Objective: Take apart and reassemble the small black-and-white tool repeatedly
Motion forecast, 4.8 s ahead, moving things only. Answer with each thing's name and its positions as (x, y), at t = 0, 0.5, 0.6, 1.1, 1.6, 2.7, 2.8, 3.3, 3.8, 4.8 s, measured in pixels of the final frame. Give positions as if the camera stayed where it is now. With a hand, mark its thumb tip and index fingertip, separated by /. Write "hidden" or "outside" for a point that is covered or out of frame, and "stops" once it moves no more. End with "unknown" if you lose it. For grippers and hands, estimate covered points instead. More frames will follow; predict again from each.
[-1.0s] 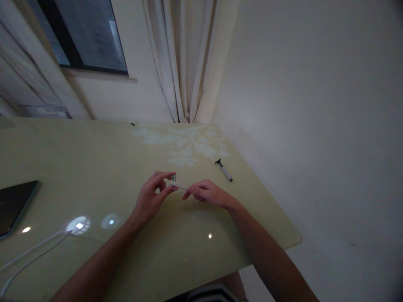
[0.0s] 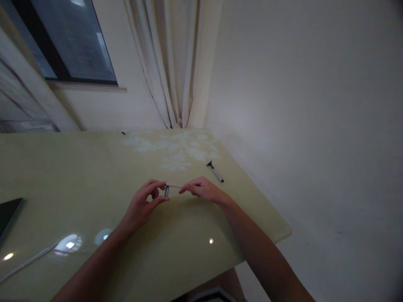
white toothbrush: (181, 188) (184, 188) (182, 197) (183, 197) (184, 194) (188, 180) (186, 187) (184, 189) (232, 160) (233, 170)
small razor blade cartridge: (166, 191) (165, 189) (166, 189) (166, 190) (167, 189) (174, 176) (173, 176) (172, 175) (198, 173) (198, 171)
left hand: (168, 194)/(167, 185) (167, 193)/(167, 184) (167, 193)/(168, 184) (168, 193)/(168, 183) (168, 191)/(167, 182) (176, 179)/(175, 171) (176, 179)/(175, 171) (174, 180)/(172, 172) (200, 176)/(198, 170) (200, 174)/(198, 170)
right hand: (182, 188)/(178, 195) (182, 187)/(181, 197) (181, 192)/(181, 203) (182, 190)/(183, 202) (181, 187)/(181, 197) (188, 175)/(184, 181) (186, 178)/(182, 184) (184, 179)/(181, 185) (222, 160)/(219, 165) (223, 166)/(223, 164)

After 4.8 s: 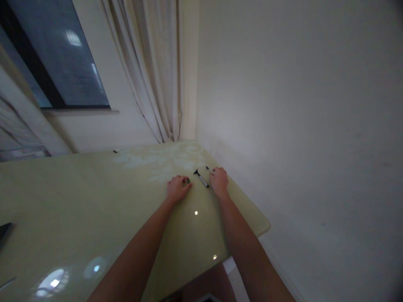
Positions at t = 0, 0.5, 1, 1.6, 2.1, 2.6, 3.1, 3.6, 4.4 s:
black-and-silver razor handle: (202, 179) (202, 176) (202, 176) (202, 176) (184, 179) (148, 186) (146, 191) stops
white toothbrush: (213, 174) (210, 173) (210, 173) (210, 173) (210, 173) (210, 173) (211, 176) (159, 186) (156, 183)
small razor blade cartridge: (188, 180) (188, 180) (188, 180) (170, 188) (128, 193) (128, 196) (123, 198) stops
small razor blade cartridge: (196, 172) (199, 170) (198, 171) (198, 170) (179, 174) (145, 180) stops
left hand: (190, 184)/(188, 179) (190, 183)/(187, 177) (190, 183)/(189, 179) (170, 191)/(169, 186) (132, 194)/(130, 191) (131, 197)/(130, 193) (138, 189)/(135, 196) (152, 198)/(144, 207) (150, 195)/(146, 204)
right hand: (212, 173)/(212, 171) (203, 177)/(205, 178) (203, 174)/(206, 176) (202, 176)/(204, 176) (187, 182)/(185, 179) (148, 187)/(149, 184) (218, 175)/(218, 172) (166, 188)/(164, 184) (170, 187)/(170, 186)

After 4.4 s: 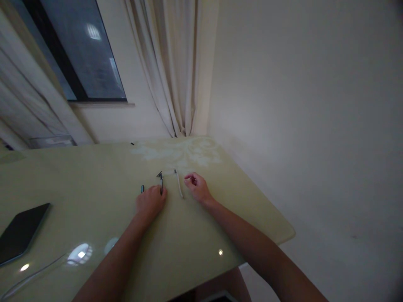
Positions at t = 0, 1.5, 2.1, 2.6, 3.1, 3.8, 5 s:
black-and-silver razor handle: (162, 183) (188, 191) (210, 167) (215, 167) (200, 175) (193, 181) (189, 183)
small razor blade cartridge: (142, 189) (142, 189) (142, 189) (142, 189) (142, 188) (181, 188) (175, 183)
small razor blade cartridge: (159, 174) (176, 187) (199, 178) (209, 175) stops
left hand: (166, 187)/(162, 196) (179, 190)/(179, 180) (198, 182)/(197, 173) (196, 182)/(194, 174) (144, 190)/(141, 186) (182, 188)/(180, 178) (179, 189)/(178, 177)
right hand: (185, 181)/(185, 180) (184, 184)/(184, 195) (213, 156)/(206, 165) (219, 158)/(212, 167) (200, 166)/(196, 175) (183, 186)/(182, 187) (184, 185)/(185, 184)

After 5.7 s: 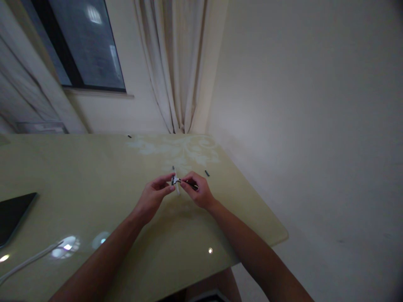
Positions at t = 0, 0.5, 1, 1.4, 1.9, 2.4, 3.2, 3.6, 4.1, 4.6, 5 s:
black-and-silver razor handle: (186, 182) (186, 184) (186, 183) (185, 183) (186, 181) (185, 181) (189, 175) (219, 167) (215, 168) (217, 172) (217, 172)
white toothbrush: (176, 184) (176, 184) (176, 184) (176, 184) (176, 184) (176, 184) (176, 184) (176, 184) (177, 172) (229, 160) (212, 164)
small razor blade cartridge: (173, 181) (172, 183) (171, 184) (171, 184) (172, 180) (173, 180) (178, 172) (212, 163) (210, 166) stops
small razor blade cartridge: (207, 174) (207, 174) (207, 174) (207, 174) (207, 174) (207, 174) (207, 174) (207, 174) (207, 174) (207, 174) (191, 178)
left hand: (176, 187)/(174, 175) (176, 188)/(174, 177) (174, 190)/(172, 179) (173, 190)/(171, 179) (174, 185)/(173, 175) (176, 186)/(174, 175) (172, 182)/(170, 176) (182, 190)/(172, 195) (174, 182)/(170, 191) (205, 178)/(201, 171) (191, 181)/(186, 176)
right hand: (181, 184)/(182, 184) (179, 185)/(181, 186) (177, 185)/(180, 186) (177, 186)/(180, 186) (178, 184)/(181, 184) (179, 183)/(182, 184) (184, 177)/(187, 174) (214, 167)/(215, 169) (210, 163)/(209, 170) (222, 153)/(220, 166) (197, 164)/(195, 171)

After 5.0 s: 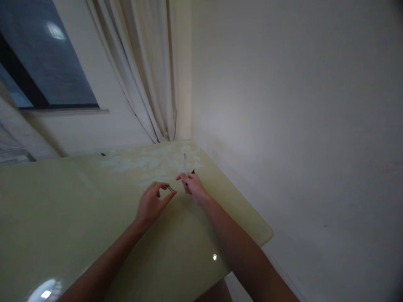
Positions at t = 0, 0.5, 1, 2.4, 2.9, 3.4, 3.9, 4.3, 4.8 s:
white toothbrush: (186, 171) (161, 187) (165, 187) (164, 187) stops
small razor blade cartridge: (171, 189) (153, 200) (163, 203) (141, 193) stops
left hand: (173, 191)/(168, 187) (161, 202)/(154, 195) (164, 205)/(161, 200) (148, 196)/(146, 192) stops
right hand: (178, 172)/(177, 180) (158, 198)/(160, 204) (163, 197)/(166, 201) (173, 191)/(166, 184) (173, 190)/(167, 183) (174, 189)/(167, 182) (174, 189)/(166, 181) (169, 192)/(164, 182) (170, 191)/(165, 183)

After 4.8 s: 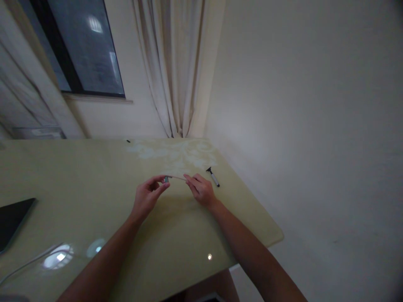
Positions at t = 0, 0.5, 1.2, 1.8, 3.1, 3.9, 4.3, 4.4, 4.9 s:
white toothbrush: (183, 179) (181, 178) (189, 174) (183, 179) (221, 174) (221, 174) (222, 174) (222, 174) (220, 171)
small razor blade cartridge: (166, 180) (166, 179) (164, 180) (167, 182) (200, 181) stops
left hand: (169, 183)/(167, 178) (169, 184)/(166, 179) (167, 183)/(165, 179) (168, 186)/(166, 181) (202, 184)/(200, 179) (201, 183)/(198, 178) (201, 183)/(199, 178) (201, 183)/(199, 178) (195, 174)/(196, 176)
right hand: (187, 183)/(182, 176) (186, 183)/(182, 177) (190, 179)/(188, 171) (189, 181)/(184, 175) (224, 177)/(221, 176) (225, 178)/(221, 175) (226, 177)/(222, 174) (226, 177)/(222, 174) (223, 168)/(222, 172)

